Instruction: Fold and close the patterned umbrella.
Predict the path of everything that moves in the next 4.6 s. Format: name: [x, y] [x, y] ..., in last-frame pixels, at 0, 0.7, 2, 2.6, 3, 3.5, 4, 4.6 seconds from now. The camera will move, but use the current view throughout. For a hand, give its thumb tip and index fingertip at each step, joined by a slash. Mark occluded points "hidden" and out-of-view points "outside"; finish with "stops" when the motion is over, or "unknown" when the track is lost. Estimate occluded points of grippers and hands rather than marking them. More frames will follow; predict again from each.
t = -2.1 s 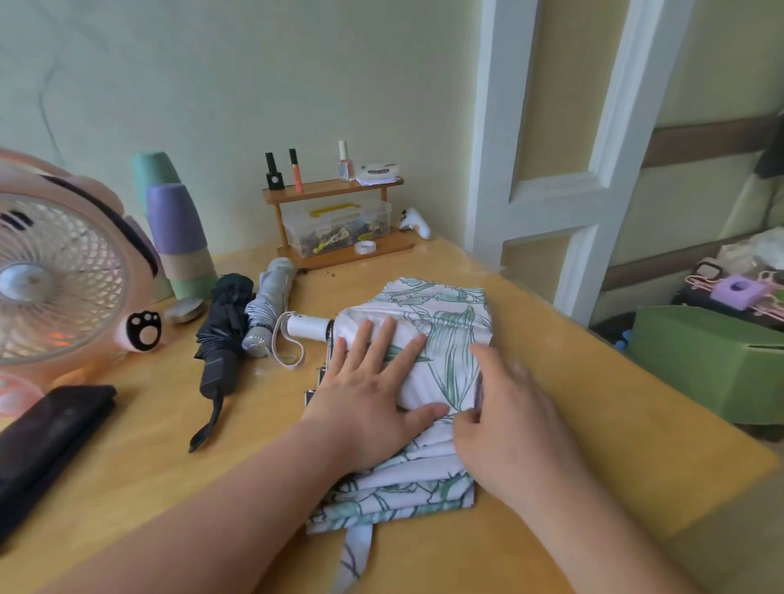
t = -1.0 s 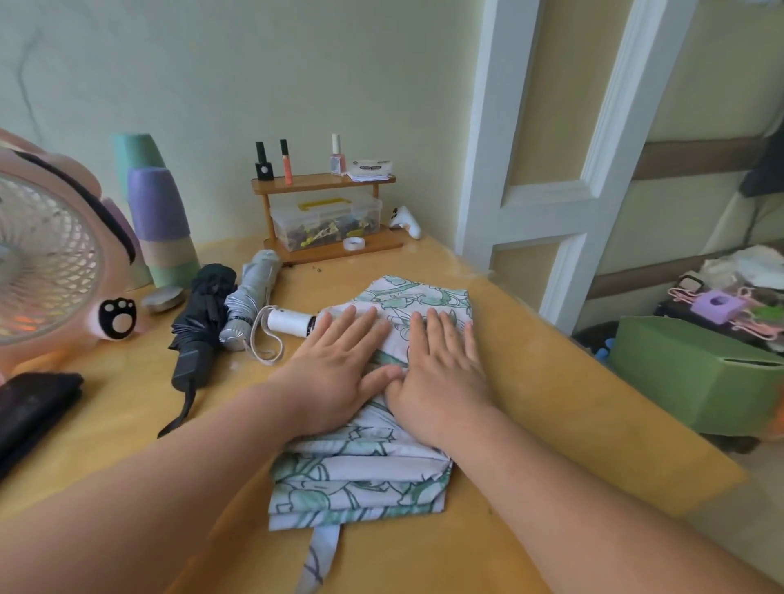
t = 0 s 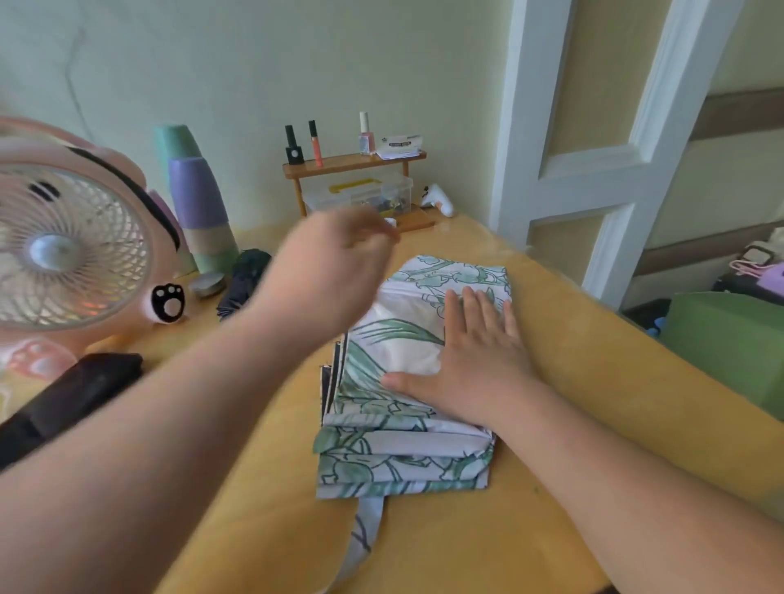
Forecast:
white umbrella with green leaf pattern: [410, 361] [426, 361] [426, 365] [418, 361] [415, 361] [414, 360] [414, 362] [433, 359]
left hand: [381, 229]/[401, 234] [464, 384]/[446, 308] [409, 351]/[391, 338] [377, 342]/[353, 346] [366, 337]/[353, 326] [352, 327]/[342, 356] [364, 351]/[384, 316] [466, 363]/[443, 289]
right hand: [383, 371]/[454, 282] [524, 257]/[519, 265] [484, 357]/[494, 311] [473, 343]/[465, 339] [477, 340]/[485, 297] [479, 336]/[470, 301] [466, 364]/[445, 341] [480, 377]/[483, 396]

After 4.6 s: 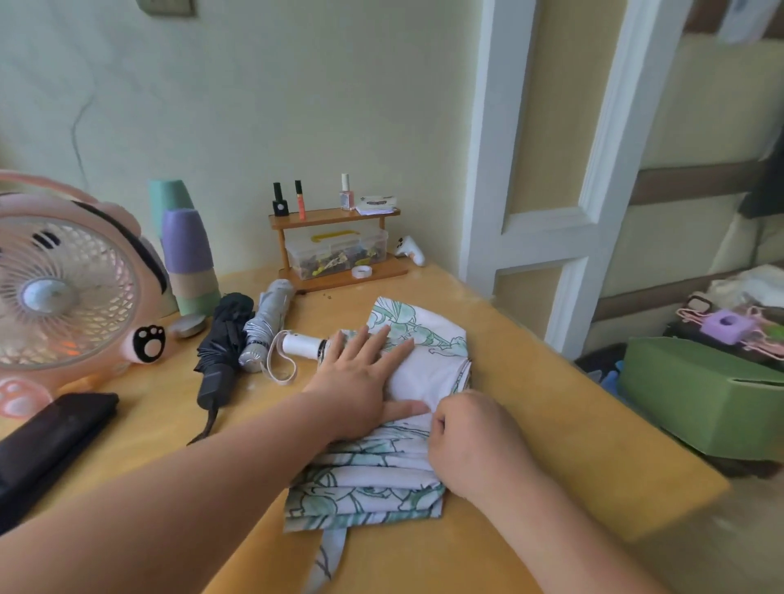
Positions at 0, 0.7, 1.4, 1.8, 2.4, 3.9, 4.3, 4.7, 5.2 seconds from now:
white umbrella with green leaf pattern: [398, 398] [393, 405] [398, 397] [399, 395] [393, 398] [377, 412] [376, 413] [378, 411] [378, 424]
left hand: [427, 402]/[409, 334] [416, 378]/[401, 322] [413, 399]/[412, 343] [412, 398]/[412, 343] [413, 401]/[413, 342] [354, 335]/[342, 346] [334, 351]/[329, 358] [337, 349]/[322, 362] [411, 349]/[422, 342]
right hand: [439, 415]/[442, 432] [410, 375]/[440, 331] [456, 326]/[458, 316] [453, 310]/[450, 306] [434, 310]/[439, 291] [432, 361]/[429, 355] [428, 360]/[446, 326] [434, 375]/[442, 345] [439, 393]/[428, 386]

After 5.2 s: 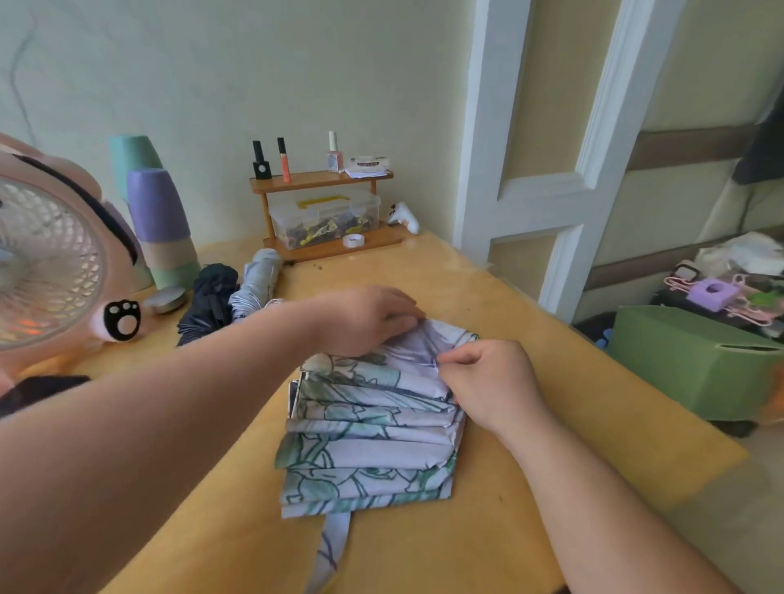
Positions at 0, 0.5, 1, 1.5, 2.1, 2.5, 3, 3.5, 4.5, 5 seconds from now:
white umbrella with green leaf pattern: [380, 402] [384, 398] [382, 391] [406, 329] [303, 268] [270, 219] [284, 221] [289, 230] [281, 243] [279, 247]
left hand: [413, 321]/[423, 313] [422, 360]/[407, 313] [368, 375]/[375, 337] [362, 330]/[363, 302] [311, 312]/[297, 290] [303, 301]/[277, 279] [301, 277]/[289, 266] [329, 334]/[299, 298] unknown
right hand: [445, 367]/[432, 360] [426, 309]/[421, 290] [400, 360]/[423, 344] [398, 270]/[402, 198] [366, 153]/[443, 56] [231, 213]/[366, 117] [167, 275]/[279, 236] [256, 263]/[289, 256] [214, 301]/[283, 266] [207, 309]/[279, 277]

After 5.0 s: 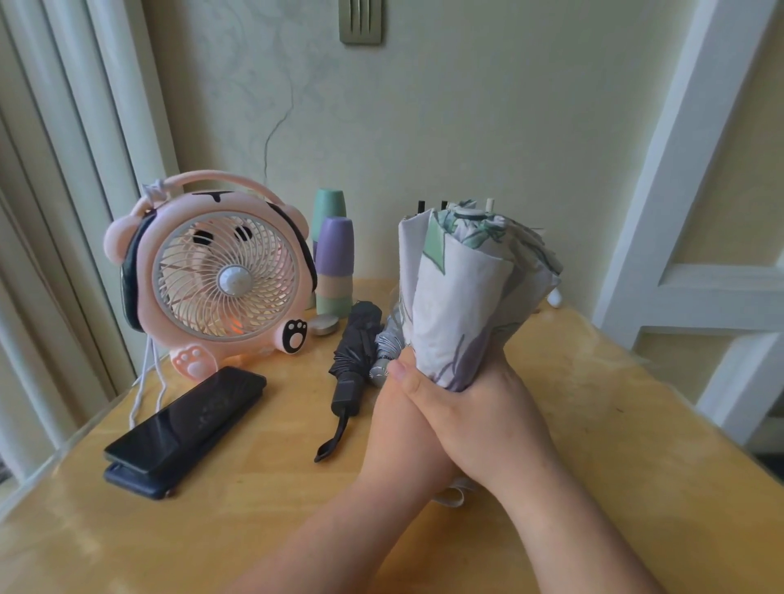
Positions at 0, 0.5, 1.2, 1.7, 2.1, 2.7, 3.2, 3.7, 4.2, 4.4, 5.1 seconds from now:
white umbrella with green leaf pattern: [463, 316] [455, 320] [466, 311] [424, 309] [434, 305] [468, 343] [485, 351] [512, 364] [503, 360] [493, 356] [497, 361]
right hand: [399, 361]/[449, 340] [407, 367]/[442, 358] [431, 358]/[461, 396] [380, 415]/[417, 349] [447, 335]/[476, 348] [382, 245]/[430, 185] [458, 333]/[445, 265] [480, 335]/[487, 279] [486, 330]/[460, 281] [477, 336]/[444, 286] [490, 328]/[483, 270]

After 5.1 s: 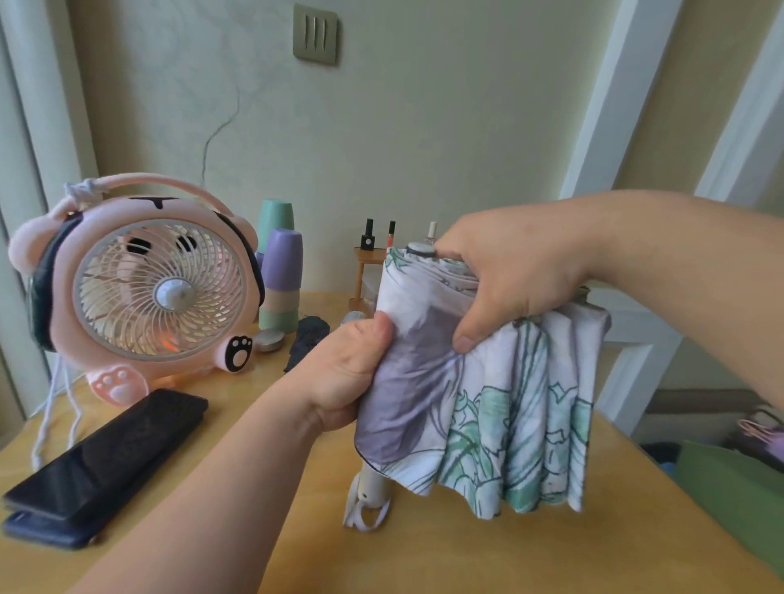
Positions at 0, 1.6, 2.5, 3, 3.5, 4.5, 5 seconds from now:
white umbrella with green leaf pattern: [459, 380] [468, 294] [438, 447] [437, 469] [443, 477] [431, 507] [445, 485]
left hand: [416, 324]/[435, 345] [445, 292]/[434, 269] [409, 477]/[397, 468] [426, 483]/[418, 465] [408, 469]/[419, 456] [417, 560]/[385, 535] [439, 542]/[421, 526]
right hand: [454, 351]/[446, 297] [508, 283]/[507, 265] [456, 461]/[453, 439] [436, 504]/[457, 457] [468, 519]/[480, 492] [473, 499]/[469, 493] [488, 467]/[484, 462]

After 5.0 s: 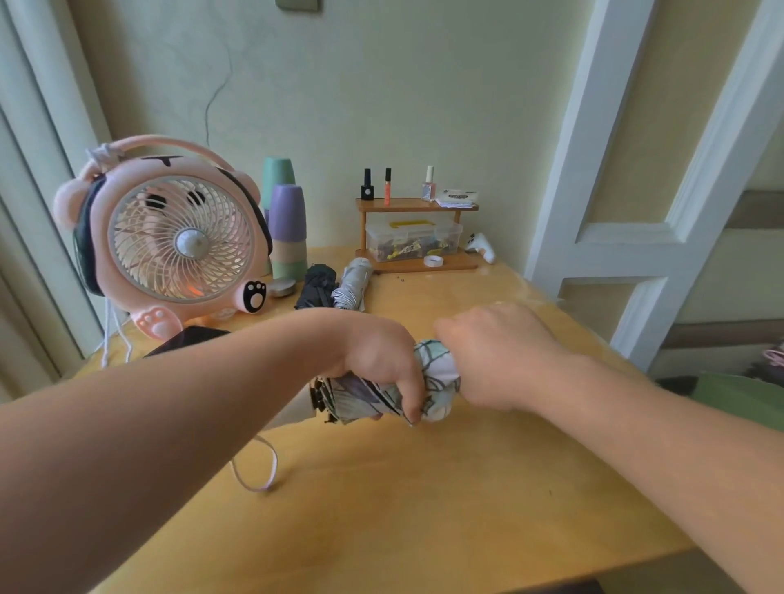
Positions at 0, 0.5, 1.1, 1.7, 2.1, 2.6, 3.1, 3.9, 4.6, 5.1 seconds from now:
white umbrella with green leaf pattern: [423, 374] [426, 370] [407, 307] [394, 300] [386, 297] [398, 307] [398, 308] [387, 357] [381, 380] [386, 375]
left hand: [418, 415]/[405, 408] [408, 406]/[396, 403] [426, 330]/[431, 316] [420, 327]/[415, 301] [418, 326]/[398, 281] [427, 330]/[399, 242] [421, 329]/[400, 241] [400, 399]/[384, 373] [393, 438]/[401, 387] [391, 435]/[374, 385]
right hand: [460, 359]/[454, 352] [473, 372]/[471, 364] [417, 285]/[440, 283] [437, 307]/[401, 297] [418, 343]/[374, 325] [433, 350]/[379, 327] [407, 300]/[395, 312] [441, 327]/[440, 350] [403, 371]/[384, 360] [411, 365]/[384, 354]

